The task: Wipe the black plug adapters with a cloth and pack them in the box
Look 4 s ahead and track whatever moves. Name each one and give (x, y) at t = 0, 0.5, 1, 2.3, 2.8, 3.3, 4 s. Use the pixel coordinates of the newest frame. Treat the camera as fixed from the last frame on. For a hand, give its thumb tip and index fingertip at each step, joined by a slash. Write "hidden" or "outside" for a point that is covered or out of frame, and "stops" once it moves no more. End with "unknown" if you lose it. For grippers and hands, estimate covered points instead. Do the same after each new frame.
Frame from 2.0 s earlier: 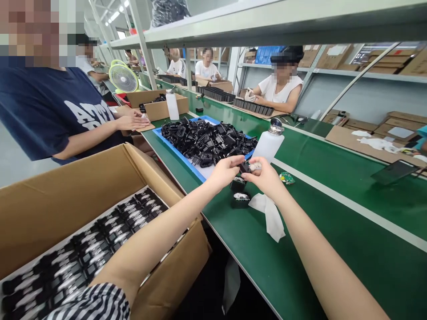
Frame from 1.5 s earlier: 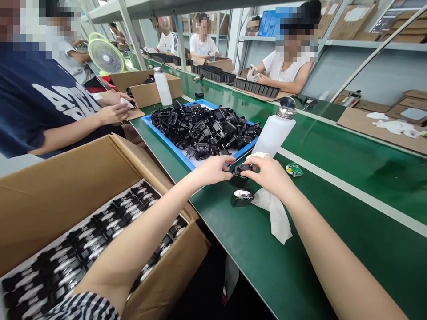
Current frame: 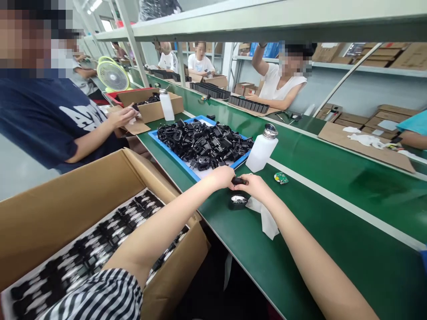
black adapter housing: (238, 202) (238, 202) (238, 202) (242, 203) (242, 203) (245, 204) (247, 202)
black plug cap: hidden (223, 154) (226, 153) (241, 201) (240, 201) (243, 202) (248, 199)
left hand: (233, 189)/(230, 185) (225, 159)/(224, 152) (227, 153)/(227, 150) (241, 212)/(240, 199) (239, 211)/(237, 203) (239, 216)/(234, 205) (237, 214)/(236, 201)
right hand: (234, 187)/(237, 186) (276, 175)/(282, 166) (272, 170)/(273, 164) (239, 206)/(242, 200) (238, 206)/(240, 207) (239, 205)/(240, 201) (240, 207)/(238, 208)

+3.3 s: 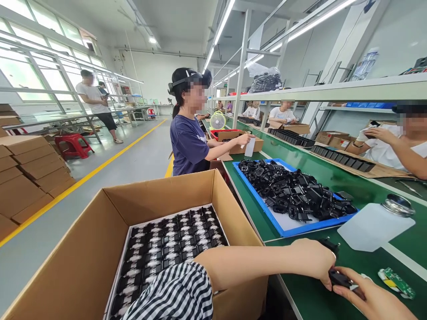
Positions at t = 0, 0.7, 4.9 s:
right hand: (334, 277)/(334, 274) (334, 281)/(330, 282) (306, 243)/(311, 229)

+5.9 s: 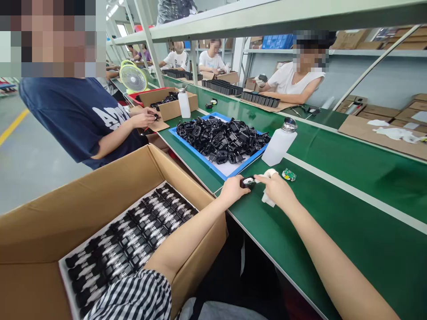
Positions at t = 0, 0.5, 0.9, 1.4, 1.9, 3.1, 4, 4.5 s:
white wiping cloth: (270, 188) (266, 182) (261, 185) (268, 183) (271, 192) (276, 205) stops
small green and white circuit board: (289, 175) (289, 175) (289, 175) (289, 175) (289, 175) (292, 176) (265, 170) (265, 170)
left hand: (249, 190)/(244, 184) (248, 190)/(243, 184) (248, 191)/(244, 186) (249, 191)/(243, 186) (249, 192)/(245, 188) (222, 167)/(222, 170) (222, 169)/(220, 166) (220, 154)/(219, 150)
right hand: (263, 182)/(251, 176) (263, 182)/(252, 175) (259, 181)/(249, 171) (270, 175)/(259, 170) (263, 178)/(255, 179) (296, 172)/(290, 172) (309, 153)/(310, 153) unknown

